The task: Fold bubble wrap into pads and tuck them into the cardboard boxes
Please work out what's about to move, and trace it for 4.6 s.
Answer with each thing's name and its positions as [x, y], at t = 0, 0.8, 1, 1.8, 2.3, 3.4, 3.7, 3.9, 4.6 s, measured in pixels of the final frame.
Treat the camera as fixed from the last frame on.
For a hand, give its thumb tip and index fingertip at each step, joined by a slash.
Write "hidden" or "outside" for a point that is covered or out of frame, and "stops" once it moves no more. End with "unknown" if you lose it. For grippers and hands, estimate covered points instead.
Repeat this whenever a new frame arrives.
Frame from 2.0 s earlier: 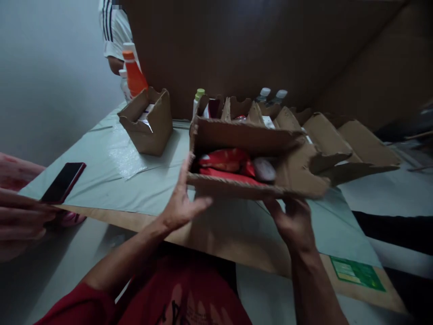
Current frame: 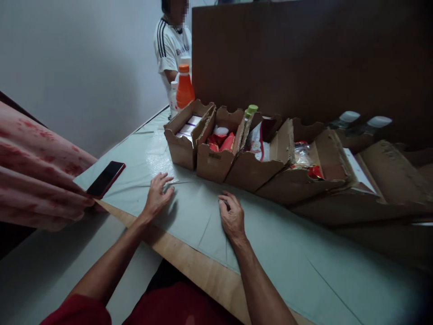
cardboard box with white and purple packs: [189, 135] [189, 135] [189, 135] [177, 178] [185, 198] [247, 200] stops
bubble wrap sheet: [159, 161] [186, 215] [219, 229] [228, 238] [233, 268] [291, 293] outside outside [240, 261]
left hand: [171, 188]/[172, 180] [197, 232]/[204, 220] [169, 156]/[166, 136] [182, 197]/[181, 202] [147, 199]/[128, 181] [224, 252]/[222, 214] [240, 295]/[254, 260] [240, 309]/[252, 283] [202, 233]/[210, 226]
right hand: [221, 201]/[216, 198] [207, 210]/[208, 200] [238, 221]/[238, 210] [246, 226]/[242, 215] [225, 239]/[224, 217] [277, 267]/[273, 245] [276, 315]/[266, 281] outside/[270, 305] [273, 264]/[267, 248]

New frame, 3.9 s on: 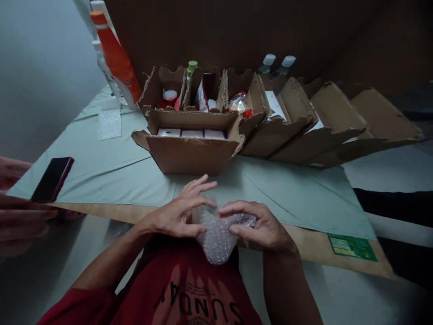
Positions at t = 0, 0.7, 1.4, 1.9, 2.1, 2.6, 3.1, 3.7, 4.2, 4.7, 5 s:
bubble wrap sheet: [220, 233] [200, 197] [202, 197] [206, 188] [202, 194] [200, 194] [203, 197] [201, 117] [202, 137] [197, 137] [131, 91]
left hand: [204, 225]/[211, 206] [171, 190]/[177, 183] [175, 189]/[180, 184] [170, 192]/[173, 194] [181, 213]/[183, 190] [183, 212]/[186, 192] [177, 195]/[178, 195] [157, 123]/[168, 119] unknown
right hand: [230, 225]/[219, 210] [229, 192]/[224, 183] [228, 191]/[225, 184] [240, 203]/[228, 198] [229, 215]/[224, 201] [220, 209]/[216, 194] [225, 197]/[225, 196] [240, 117]/[235, 105] [233, 133]/[234, 130] [203, 124]/[219, 142] [252, 142]/[254, 131]

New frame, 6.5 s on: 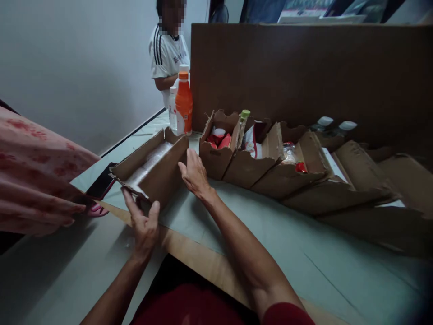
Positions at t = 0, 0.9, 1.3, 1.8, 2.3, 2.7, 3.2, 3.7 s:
cardboard box with white and purple packs: [153, 172] [194, 137] [195, 136] [192, 138] stops
bubble wrap sheet: [160, 145] [160, 145] [160, 145] [161, 141] [150, 167] [153, 172] stops
left hand: [156, 200]/[124, 184] [188, 154]/[182, 145] [187, 157]/[182, 149] [162, 153]/[164, 152] [142, 190]/[145, 186] [175, 209]/[176, 205] [228, 239]/[232, 235] [213, 233]/[219, 229]
right hand: [179, 164]/[183, 150] [199, 191]/[194, 184] [199, 190]/[194, 185] [200, 189]/[194, 187] [196, 192]/[191, 191] [189, 246]/[191, 242] [320, 280]/[311, 265] outside

